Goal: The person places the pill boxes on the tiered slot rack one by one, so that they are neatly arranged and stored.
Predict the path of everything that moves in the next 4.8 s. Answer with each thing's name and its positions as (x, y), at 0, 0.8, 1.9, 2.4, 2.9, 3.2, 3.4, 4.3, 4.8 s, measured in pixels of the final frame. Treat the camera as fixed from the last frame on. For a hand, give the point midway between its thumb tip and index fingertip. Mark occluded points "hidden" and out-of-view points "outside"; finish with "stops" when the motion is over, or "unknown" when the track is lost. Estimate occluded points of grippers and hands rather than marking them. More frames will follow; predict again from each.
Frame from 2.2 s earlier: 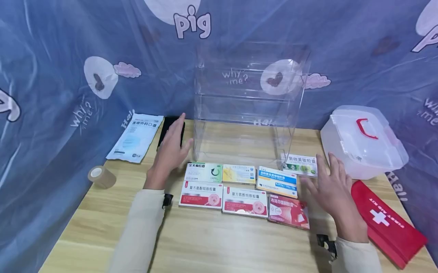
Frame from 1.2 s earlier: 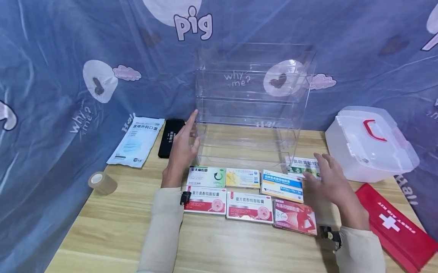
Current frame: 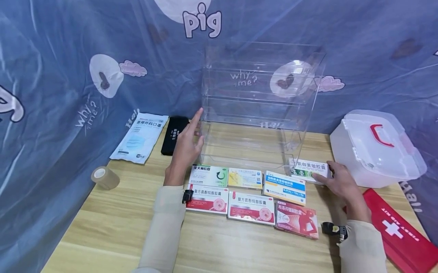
white and green pill box: (309, 171) (311, 171) (315, 172) (317, 167) (327, 157) (339, 143) (342, 139) (320, 105) (298, 52)
right hand: (329, 169) (329, 170) (339, 171) (345, 166) (360, 158) (376, 150) (379, 150) (359, 108) (338, 48)

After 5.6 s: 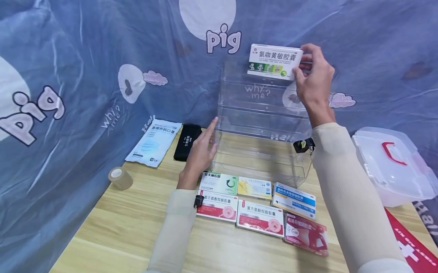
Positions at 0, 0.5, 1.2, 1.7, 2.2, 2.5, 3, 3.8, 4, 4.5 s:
white and green pill box: (275, 61) (265, 66) (251, 67) stops
right hand: (305, 54) (294, 57) (283, 59) (281, 59) (280, 60) (280, 62) (297, 70) (333, 116) (337, 127) (327, 162)

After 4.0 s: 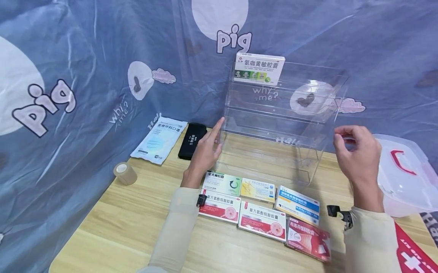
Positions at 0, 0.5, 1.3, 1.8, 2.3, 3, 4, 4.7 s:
right hand: (345, 132) (333, 167) (321, 198) (314, 204) (317, 209) (315, 209) (321, 203) (323, 195)

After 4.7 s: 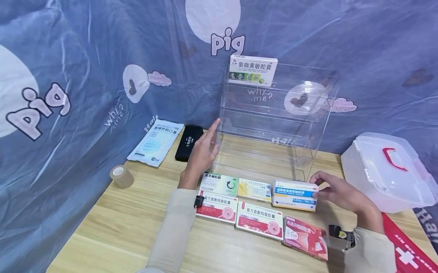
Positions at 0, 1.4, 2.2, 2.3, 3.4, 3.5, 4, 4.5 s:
blue, white and orange pill box: (295, 196) (311, 162) (329, 137) (332, 131) (346, 57) (343, 55) (337, 53) (333, 54)
right hand: (319, 193) (339, 168) (358, 148) (361, 142) (384, 61) (380, 58) (375, 47) (371, 45)

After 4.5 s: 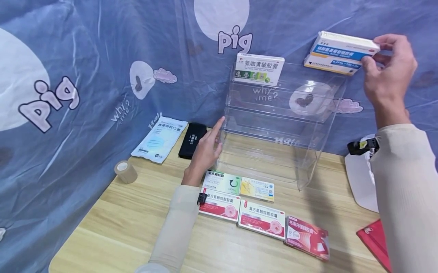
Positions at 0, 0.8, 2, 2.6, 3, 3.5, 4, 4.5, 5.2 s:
blue, white and orange pill box: (341, 54) (319, 65) (307, 74) stops
right hand: (380, 45) (353, 47) (343, 65) (345, 63) (350, 63) (343, 85) (317, 124) (292, 163) (280, 186)

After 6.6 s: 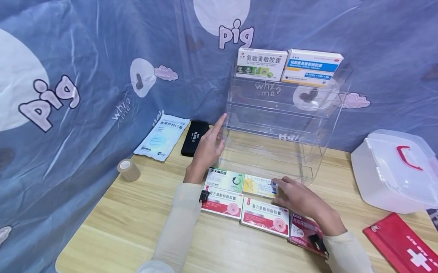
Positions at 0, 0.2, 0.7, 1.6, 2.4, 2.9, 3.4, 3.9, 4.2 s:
yellow and white pill box: (260, 187) (260, 187) (260, 188) (263, 192) (263, 186) (274, 162) (293, 124) (297, 89) (290, 83)
right hand: (277, 192) (276, 194) (275, 194) (280, 194) (282, 185) (296, 163) (320, 127) (323, 88) (314, 79)

